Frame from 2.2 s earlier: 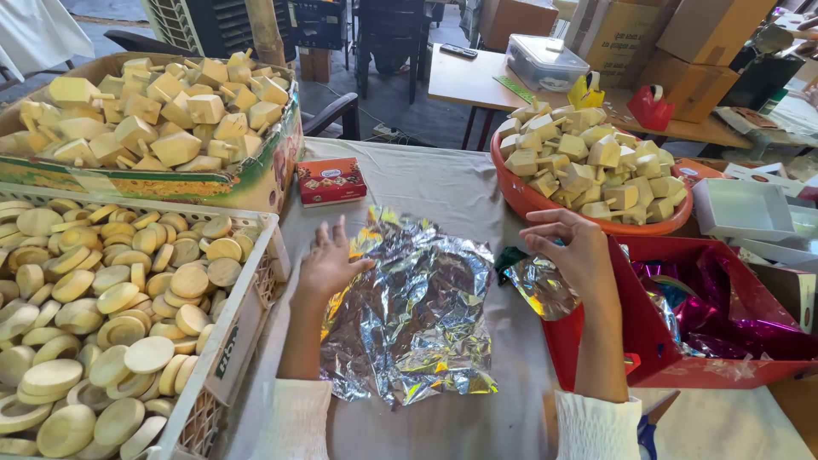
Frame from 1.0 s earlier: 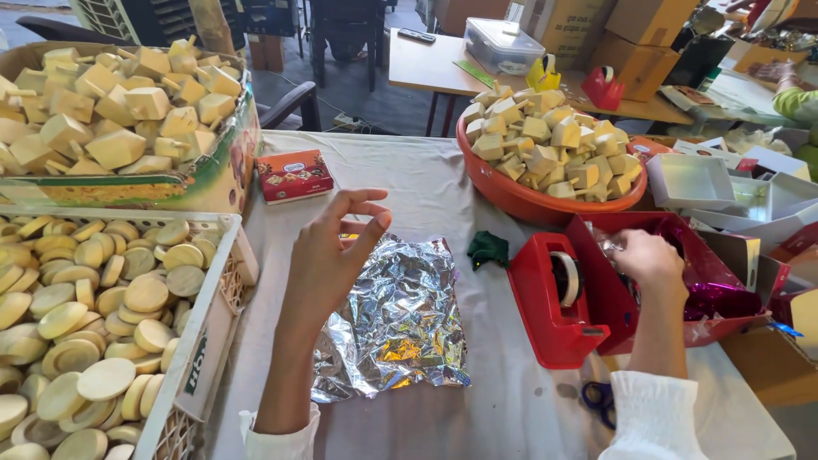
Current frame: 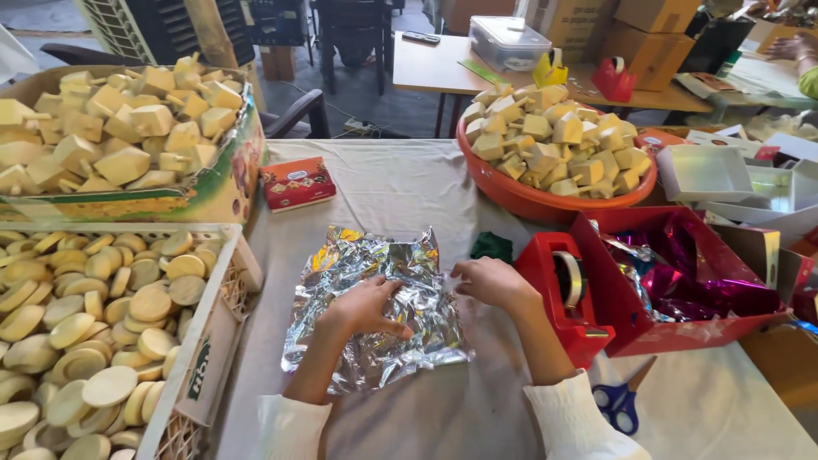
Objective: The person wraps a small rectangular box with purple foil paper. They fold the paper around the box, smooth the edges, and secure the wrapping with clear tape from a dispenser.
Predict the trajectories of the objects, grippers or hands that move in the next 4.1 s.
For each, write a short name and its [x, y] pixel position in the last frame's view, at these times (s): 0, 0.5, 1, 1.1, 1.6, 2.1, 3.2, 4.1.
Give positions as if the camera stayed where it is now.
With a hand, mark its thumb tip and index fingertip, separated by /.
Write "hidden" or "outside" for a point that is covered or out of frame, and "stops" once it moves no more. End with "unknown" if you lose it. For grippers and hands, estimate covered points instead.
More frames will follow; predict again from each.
purple and silver foil wrapping sheet: [374, 307] [354, 308] [350, 310] [351, 308] [405, 326] [414, 333] stops
small cream patterned box: hidden [447, 354] [447, 351] [452, 342] [502, 247] [418, 309] [417, 313] [420, 304]
left hand: [406, 338]/[399, 279] [403, 321]/[380, 260] [391, 302]/[371, 255] [382, 299]/[370, 258] [445, 356]/[414, 311] [382, 325]/[372, 276] [384, 309]/[371, 298] [420, 402]/[393, 368]
right hand: [466, 296]/[459, 279] [464, 392]/[435, 280] [440, 388]/[442, 317] [446, 381]/[449, 313] [484, 300]/[534, 246] [442, 350]/[437, 290] [450, 298]/[454, 301] [484, 319]/[481, 303]

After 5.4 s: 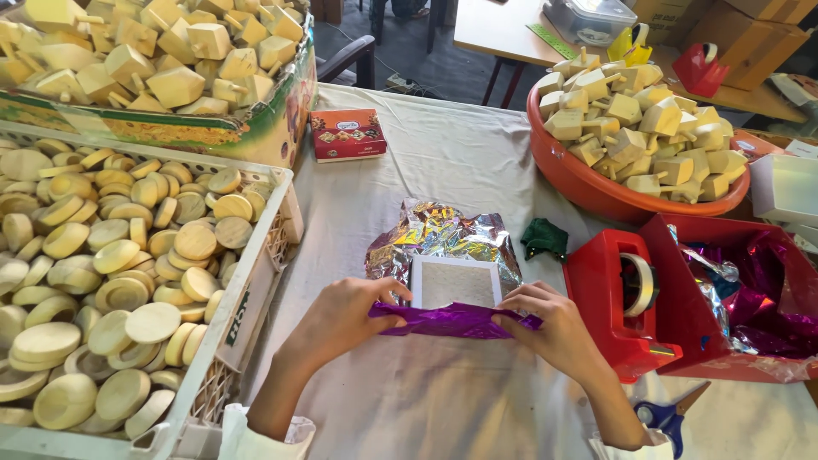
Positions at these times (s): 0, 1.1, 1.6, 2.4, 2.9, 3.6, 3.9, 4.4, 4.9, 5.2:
purple and silver foil wrapping sheet: [445, 279] [447, 277] [445, 276] [444, 277] [448, 292] [442, 291] [446, 292] [443, 298] [440, 297] [450, 298]
left hand: [403, 322]/[407, 296] [456, 328]/[462, 302] [457, 323]/[452, 291] [447, 214]/[444, 208] [468, 280]/[460, 278] [462, 301]/[461, 293] [456, 302]/[457, 287] [397, 269]/[383, 256] [459, 335]/[457, 288] [462, 334]/[462, 288]
right hand: [496, 324]/[499, 312] [461, 328]/[464, 317] [474, 316]/[468, 299] [478, 318]/[474, 303] [481, 318]/[477, 304] [492, 301]/[492, 268] [474, 322]/[472, 294] [470, 325]/[469, 303] [511, 288]/[508, 282] [547, 265]/[533, 262]

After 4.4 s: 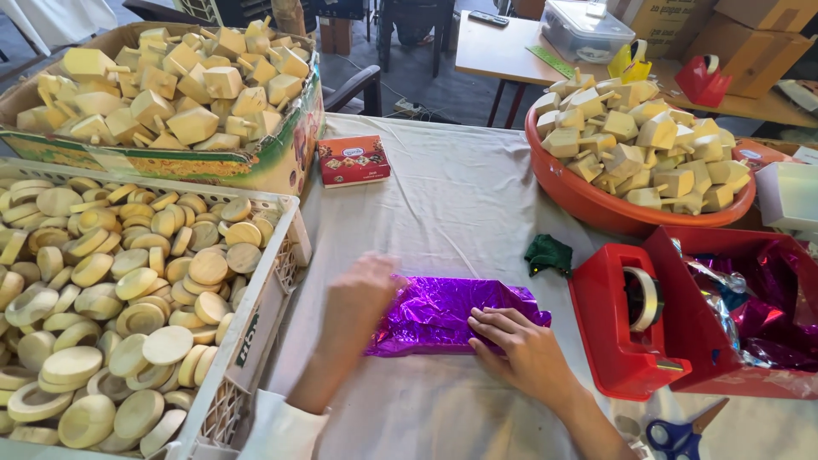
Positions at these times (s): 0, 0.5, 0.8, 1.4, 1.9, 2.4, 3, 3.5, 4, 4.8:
left hand: [401, 287]/[388, 274] [465, 352]/[462, 305] [468, 351]/[467, 305] [467, 351]/[463, 305] [466, 350]/[464, 303] [466, 350]/[464, 305] [458, 354]/[457, 311] [450, 340]/[459, 309] stops
right hand: [475, 342]/[472, 320] [514, 305]/[512, 299] [553, 280]/[540, 278] [565, 282]/[565, 266] [547, 346]/[557, 273] [485, 337]/[487, 292] [482, 347]/[479, 319] [485, 340]/[481, 316] [495, 351]/[496, 326] [647, 333]/[671, 349]

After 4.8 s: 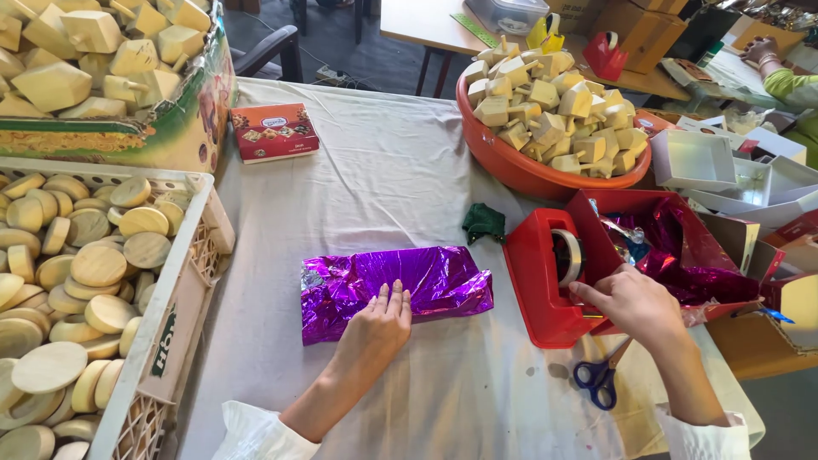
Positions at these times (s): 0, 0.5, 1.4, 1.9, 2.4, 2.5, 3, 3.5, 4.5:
strip of clear tape: hidden [574, 292] [583, 283] [596, 269] [592, 278] [592, 278] [597, 287] [595, 307] [589, 317]
right hand: [573, 290]/[592, 302] [575, 297]/[596, 309] [592, 287]/[598, 304] [610, 267]/[604, 275] [606, 293]/[601, 286] [607, 296]/[603, 288] [618, 298]/[646, 292] [620, 313]/[646, 317] [595, 328]/[614, 340]

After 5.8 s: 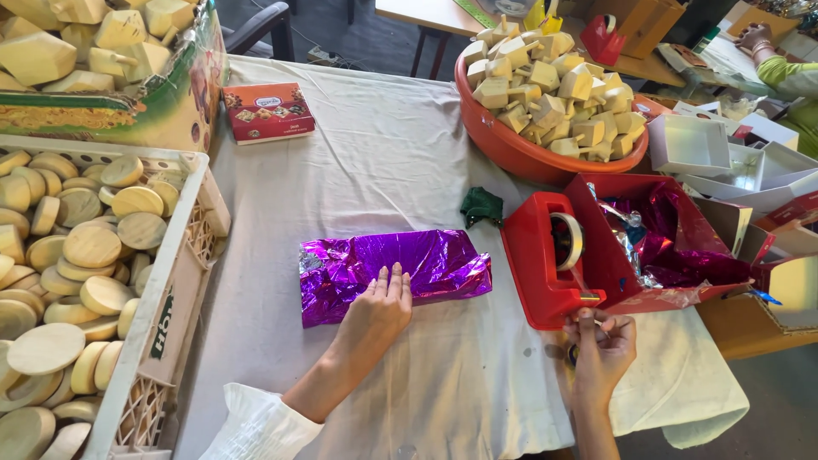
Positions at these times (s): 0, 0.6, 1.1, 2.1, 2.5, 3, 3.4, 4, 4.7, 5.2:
strip of clear tape: [587, 304] [593, 329] [463, 297] [418, 274] [417, 277] [419, 276] [421, 280] hidden hidden hidden
left hand: [395, 301]/[403, 272] [397, 301]/[405, 270] [400, 301]/[407, 270] [403, 300]/[406, 271] [404, 300]/[407, 274] [405, 300]/[409, 273] [404, 302]/[407, 275] [401, 304]/[408, 274] [360, 273]/[372, 251] [415, 403]/[392, 360]
right hand: [588, 311]/[604, 326] [582, 321]/[607, 333] [462, 298]/[481, 292] [418, 272]/[436, 262] [417, 277]/[434, 264] [418, 276]/[435, 273] [419, 279]/[445, 279] [444, 294]/[455, 283] [443, 279]/[446, 294] [440, 323]/[469, 300]

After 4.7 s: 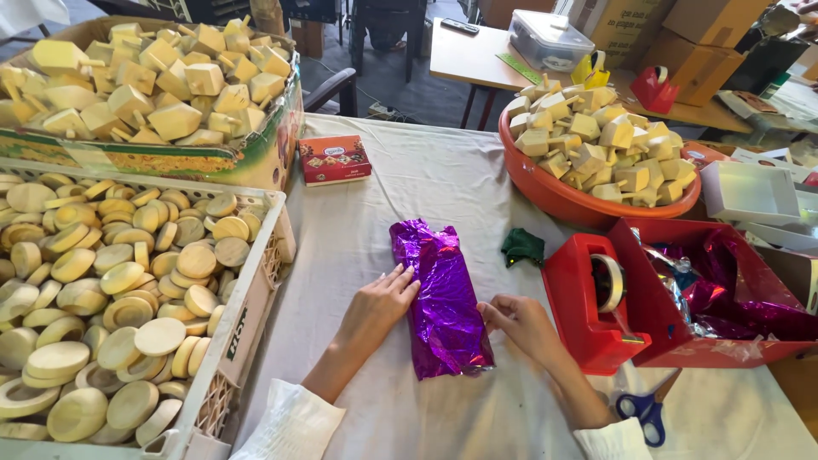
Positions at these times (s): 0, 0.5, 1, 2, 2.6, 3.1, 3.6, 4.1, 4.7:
left hand: [403, 298]/[414, 279] [448, 422]/[428, 379] [411, 404]/[425, 375] [440, 439]/[433, 414] [439, 377]/[426, 368] [436, 366]/[433, 347] [435, 365]/[435, 349] [447, 330]/[448, 319] [443, 333]/[450, 323]
right hand: [481, 309]/[484, 324] [474, 347]/[503, 328] [452, 391]/[460, 364] [464, 381]/[464, 355] [467, 370]/[450, 350] [451, 395]/[453, 370] [458, 339]/[450, 313] [474, 322]/[471, 307] [472, 339]/[468, 313]

